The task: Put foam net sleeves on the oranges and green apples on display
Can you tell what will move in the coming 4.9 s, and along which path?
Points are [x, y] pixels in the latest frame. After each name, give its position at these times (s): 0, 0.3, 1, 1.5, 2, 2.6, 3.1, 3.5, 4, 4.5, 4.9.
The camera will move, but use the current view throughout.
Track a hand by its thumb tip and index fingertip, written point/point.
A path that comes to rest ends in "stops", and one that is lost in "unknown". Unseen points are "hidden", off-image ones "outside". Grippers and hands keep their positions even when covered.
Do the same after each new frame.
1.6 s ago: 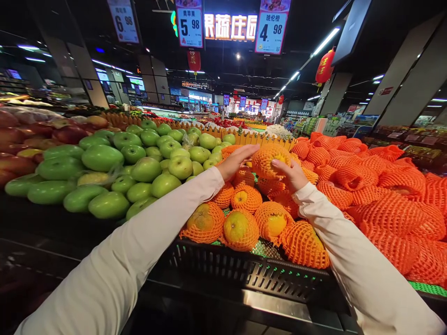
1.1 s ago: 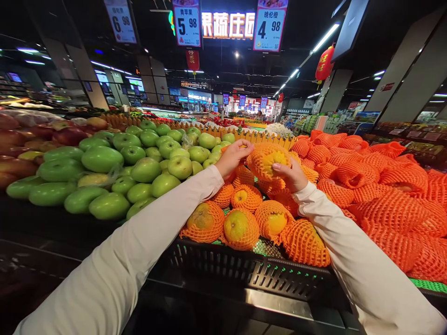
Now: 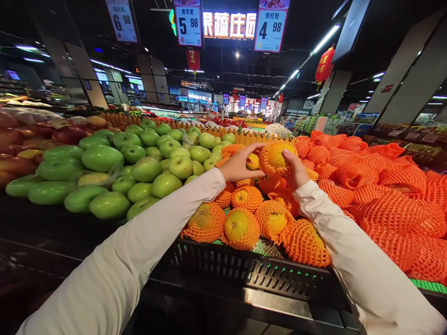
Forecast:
orange in a foam net: [277, 158] [267, 166] [252, 146] [251, 161] [255, 164] [252, 167] [252, 167] [252, 167] [252, 167] hidden hidden
large orange: hidden hidden hidden hidden hidden [242, 149] [242, 149] [242, 149] [238, 148] [268, 178] [270, 181]
orange foam net sleeve: hidden hidden hidden hidden [294, 154] [292, 159] [299, 161] [305, 154] [305, 155] [300, 158] [298, 158]
left hand: [264, 175]/[269, 148] [264, 186]/[274, 152] [253, 162]/[251, 137] [254, 173]/[252, 155] [259, 172]/[254, 158] [216, 141]/[218, 142] [238, 167]/[233, 160] [250, 158]/[242, 151] [241, 159]/[233, 144] [267, 190]/[277, 171] [265, 197]/[278, 173]
right hand: [281, 150]/[273, 151] [265, 162]/[266, 162] [276, 165]/[288, 158] [277, 167]/[287, 161] [278, 166]/[288, 160] [289, 168]/[297, 165] [300, 170]/[300, 155] [306, 157]/[303, 144] [309, 157]/[305, 145] [304, 159]/[299, 147] [303, 161]/[298, 147]

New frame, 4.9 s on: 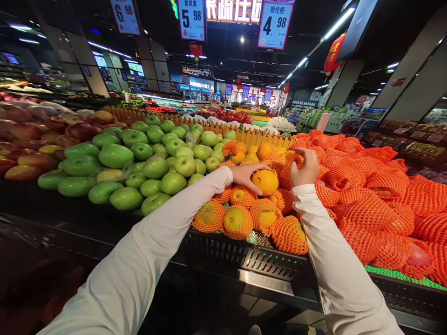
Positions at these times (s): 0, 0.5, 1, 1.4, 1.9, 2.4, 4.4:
orange foam net sleeve: [291, 161] [291, 161] [290, 162] [292, 161] [286, 163] [272, 184] [267, 180]
left hand: [259, 195]/[273, 174] [270, 185]/[273, 177] [263, 194]/[278, 175] [262, 194]/[277, 171] [267, 185]/[275, 176] [270, 176]/[275, 174] [265, 170]/[253, 172]
right hand: [296, 164]/[292, 151] [295, 164]/[291, 152] [295, 163]/[292, 152] [298, 161]/[294, 152] [293, 158]/[300, 151] [276, 169]/[281, 156] [268, 166]/[276, 172]

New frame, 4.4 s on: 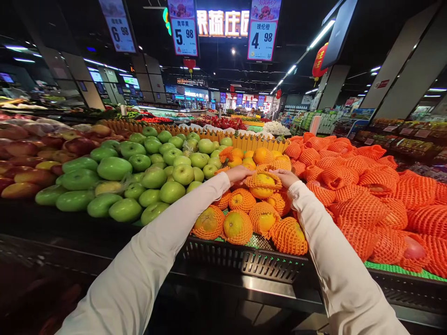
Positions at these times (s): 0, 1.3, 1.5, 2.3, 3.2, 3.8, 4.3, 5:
large orange: [263, 185] [261, 183] [260, 185] [261, 186] [256, 164] [256, 164] [256, 165] [258, 172]
orange foam net sleeve: [263, 183] [261, 187] [261, 188] [261, 189] [258, 165] [259, 165] [259, 165] [258, 176]
left hand: [261, 174]/[249, 176] [253, 180]/[246, 180] [250, 182]/[247, 182] [263, 189]/[263, 181] [255, 164]/[253, 155] [253, 159]/[251, 158] [252, 161]/[253, 158] [257, 175]/[262, 164]
right hand: [264, 170]/[272, 175] [261, 171]/[265, 179] [261, 171]/[266, 179] [261, 170]/[261, 175] [268, 171]/[270, 167] [269, 164]/[270, 167] [270, 162]/[271, 168] [264, 168]/[267, 160]

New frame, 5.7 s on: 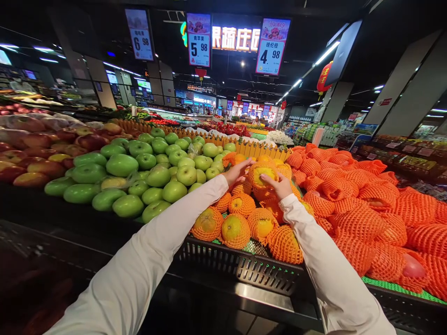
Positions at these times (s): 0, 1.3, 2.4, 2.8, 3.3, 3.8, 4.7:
large orange: [263, 176] [272, 172] [278, 169] [277, 169] stops
orange foam net sleeve: [263, 181] [270, 175] [277, 172] [276, 172] stops
left hand: [255, 160]/[259, 168] [257, 165]/[250, 162] [237, 180]/[231, 176] [233, 184]/[229, 173] [230, 185]/[231, 174] [243, 191]/[236, 183] [249, 194]/[238, 185]
right hand: [259, 175]/[264, 174] [274, 168]/[271, 170] [283, 165]/[280, 166] [282, 166]/[279, 166] [280, 165]/[279, 166] stops

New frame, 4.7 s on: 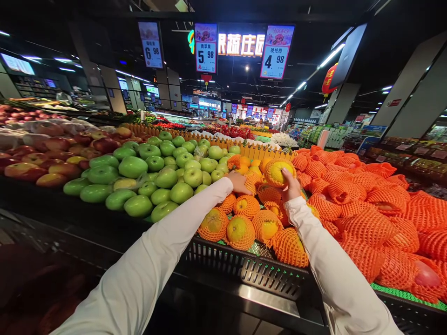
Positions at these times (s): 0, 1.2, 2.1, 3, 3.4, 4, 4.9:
large orange: [279, 173] [257, 166] [238, 170] hidden hidden hidden hidden
orange foam net sleeve: [278, 176] [260, 167] [240, 171] hidden hidden hidden hidden
small orange: [267, 165] [267, 165] [267, 165] [267, 165] [267, 165] [267, 165] [265, 194]
red-orange foam net sleeve: [237, 163] hidden hidden hidden hidden [256, 136] [243, 158]
left hand: [253, 196]/[243, 187] [257, 177]/[257, 154] [245, 174]/[233, 165] [243, 156]/[241, 156] [260, 161]/[253, 156] [263, 150]/[253, 132] [247, 161]/[247, 161]
right hand: [281, 168]/[281, 169] [273, 172]/[271, 171] [282, 165]/[275, 169] [287, 167]/[289, 169] [285, 169]/[288, 169] [280, 168]/[285, 168] [258, 208]/[261, 185]

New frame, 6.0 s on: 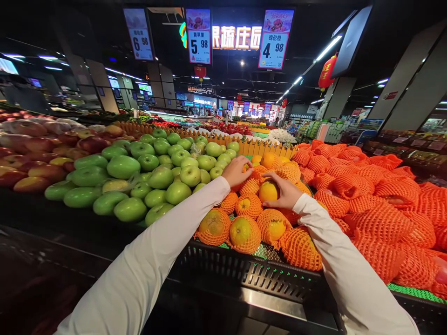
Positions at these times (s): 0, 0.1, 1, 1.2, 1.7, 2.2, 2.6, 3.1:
red-orange foam net sleeve: [247, 168] [251, 171] [274, 167] [269, 168] [265, 167] [271, 177] [270, 176] [270, 185]
left hand: [252, 169]/[251, 169] [250, 167]/[250, 169] [255, 168]/[257, 168] [262, 168]/[260, 173] [259, 172]/[262, 170] [265, 182]/[274, 163] [261, 167]/[265, 167] [257, 188]/[261, 180]
right hand: [263, 205]/[262, 179] [261, 198]/[262, 176] [279, 172]/[289, 163] [271, 177]/[278, 165] [276, 173]/[277, 166] [282, 163]/[265, 172] [281, 166]/[281, 171] [276, 181]/[283, 184]

